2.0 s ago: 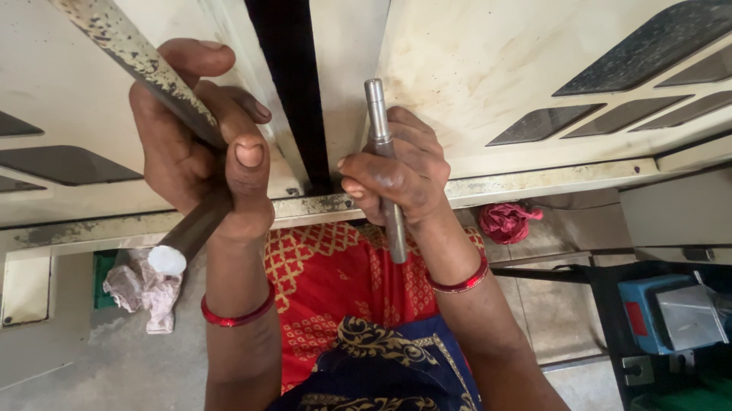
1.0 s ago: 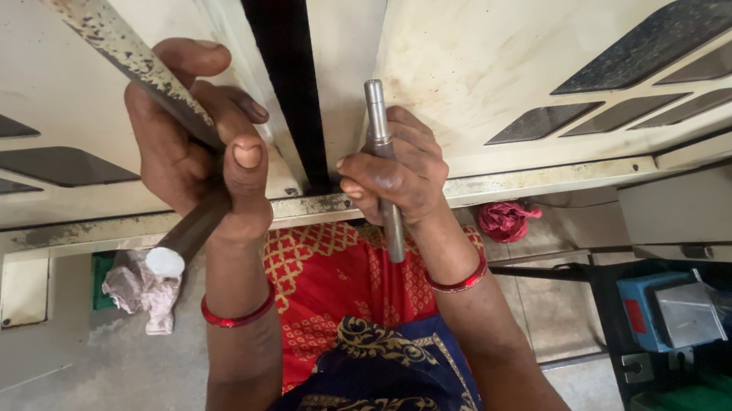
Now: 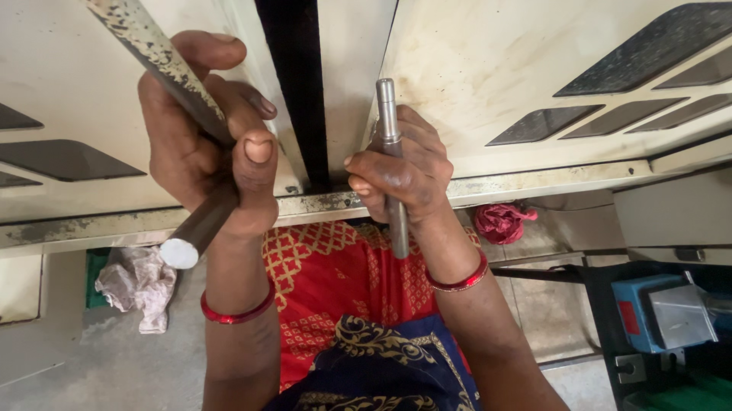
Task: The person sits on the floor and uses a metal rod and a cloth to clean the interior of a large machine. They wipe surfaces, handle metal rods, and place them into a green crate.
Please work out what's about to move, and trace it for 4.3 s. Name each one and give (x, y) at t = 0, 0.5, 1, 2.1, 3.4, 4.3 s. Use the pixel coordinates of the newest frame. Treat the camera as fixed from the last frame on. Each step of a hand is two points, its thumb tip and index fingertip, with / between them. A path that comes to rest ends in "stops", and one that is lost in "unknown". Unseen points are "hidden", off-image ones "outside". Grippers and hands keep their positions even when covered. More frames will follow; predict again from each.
cream sliding machine door with chipped painted handle: (103, 103) (88, 106) (78, 104) outside outside outside
cream sliding machine door with chrome handle: (518, 81) (518, 78) (518, 75) (653, 91) (657, 161) hidden
dark steel rod with flat end: (208, 221) (204, 224) (200, 223) outside outside hidden
steel rod with machined tip: (392, 169) (391, 170) (389, 168) (537, 165) (358, 236) (346, 203)
left hand: (265, 137)/(220, 56) (261, 137)/(218, 68) (258, 136)/(214, 63) (27, 122)/(61, 67) outside (245, 103)/(256, 90)
right hand: (345, 178)/(351, 165) (343, 178)/(349, 165) (341, 179)/(347, 167) (509, 164)/(516, 152) (362, 232)/(357, 208) (336, 197)/(331, 185)

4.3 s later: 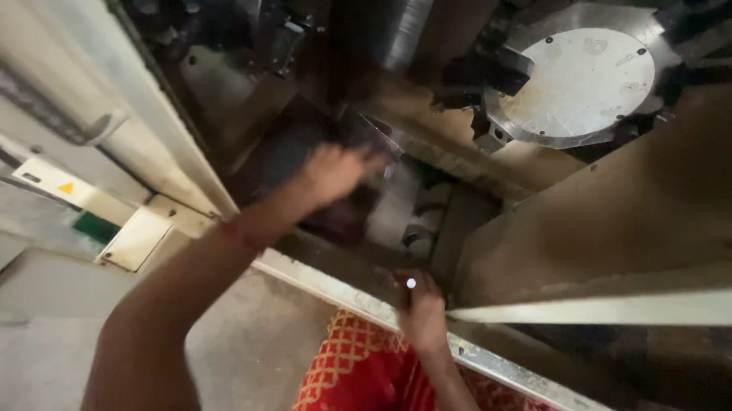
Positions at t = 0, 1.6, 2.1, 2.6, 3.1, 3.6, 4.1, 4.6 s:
dark steel rod with flat end: hidden (324, 221) (320, 227) (322, 228) (326, 229) (295, 241) (587, 343) (556, 314)
shiny machined steel rod: hidden (333, 197) (326, 201) (328, 202) (331, 208) (306, 226) (552, 308) (624, 189)
left hand: (351, 169)/(364, 162) (322, 229)/(325, 191) (320, 231)/(320, 192) (321, 230)/(324, 193) (324, 231)/(326, 197) (314, 226)/(314, 219) (585, 321)/(568, 311) (649, 171)/(643, 191)

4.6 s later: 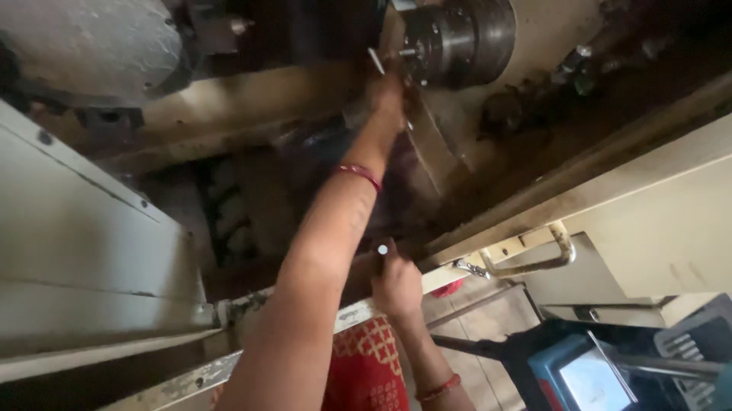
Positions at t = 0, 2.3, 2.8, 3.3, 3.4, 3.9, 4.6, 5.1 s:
shiny machined steel rod: (390, 88) (339, 308) (342, 323) (355, 317) (352, 308) (348, 296) (365, 275) (377, 274)
shiny machined steel rod: (409, 51) (341, 319) (344, 336) (358, 329) (354, 319) (350, 306) (367, 283) (380, 282)
left hand: (396, 59)/(406, 80) (336, 324)/(332, 299) (337, 337)/(337, 311) (350, 336)/(347, 306) (351, 327)/(344, 296) (350, 316)/(340, 292) (363, 292)/(359, 269) (376, 294)/(371, 270)

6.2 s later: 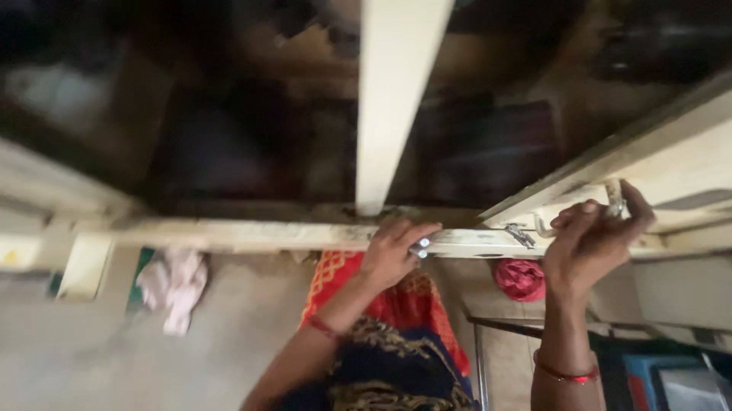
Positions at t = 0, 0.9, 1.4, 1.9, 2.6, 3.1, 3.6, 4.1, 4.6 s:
cream sliding machine door with chipped painted handle: (29, 188) (29, 188) (29, 188) (51, 212) (60, 173) (255, 161) (336, 167) hidden hidden
cream sliding machine door with chrome handle: (652, 166) (503, 183) (517, 186) (555, 187) (562, 155) (561, 176) (467, 152) (511, 167) (511, 167)
shiny machined steel rod: (419, 244) outside outside outside (162, 210) (381, 256) (392, 228) (457, 310) hidden
shiny machined steel rod: (417, 252) (10, 399) outside outside (159, 222) (375, 262) (387, 239) (455, 311) (468, 329)
left hand: (420, 245)/(435, 222) (13, 406)/outside outside (1, 170)/outside (193, 195)/(190, 193) (403, 255)/(411, 250) (416, 235)/(411, 226) (470, 316)/(472, 298) (478, 321)/(483, 321)
right hand: (590, 199)/(621, 188) (466, 223)/(511, 211) (469, 237)/(518, 218) (460, 235)/(496, 206) (433, 209)/(474, 188) (447, 209)/(486, 199) (406, 210)/(442, 175) (455, 333)/(440, 320) (511, 398)/(509, 397)

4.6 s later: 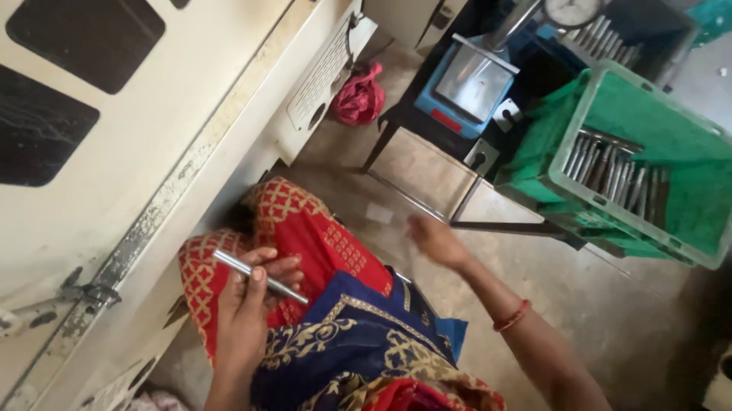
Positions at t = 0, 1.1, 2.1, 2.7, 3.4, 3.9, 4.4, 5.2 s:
shiny machined steel rod: hidden (502, 82) (522, 55) (521, 55) (383, 204) (313, 254) (279, 276) (276, 276)
shiny machined steel rod: (261, 276) (264, 270) (264, 272) (262, 272) (279, 251) (304, 266) (500, 76) (512, 68)
left hand: (256, 264)/(271, 249) (259, 260)/(274, 247) (258, 262)/(274, 251) (257, 262)/(272, 251) (270, 245)/(283, 228) (306, 250)/(316, 231) (273, 257)/(287, 243) (271, 257)/(282, 245)
right hand: (405, 223)/(408, 220) (476, 100)/(486, 91) (491, 76)/(501, 72) (490, 77)/(505, 70) (375, 211)/(374, 202) (329, 271)/(323, 252) (480, 90)/(488, 83) (486, 84)/(498, 78)

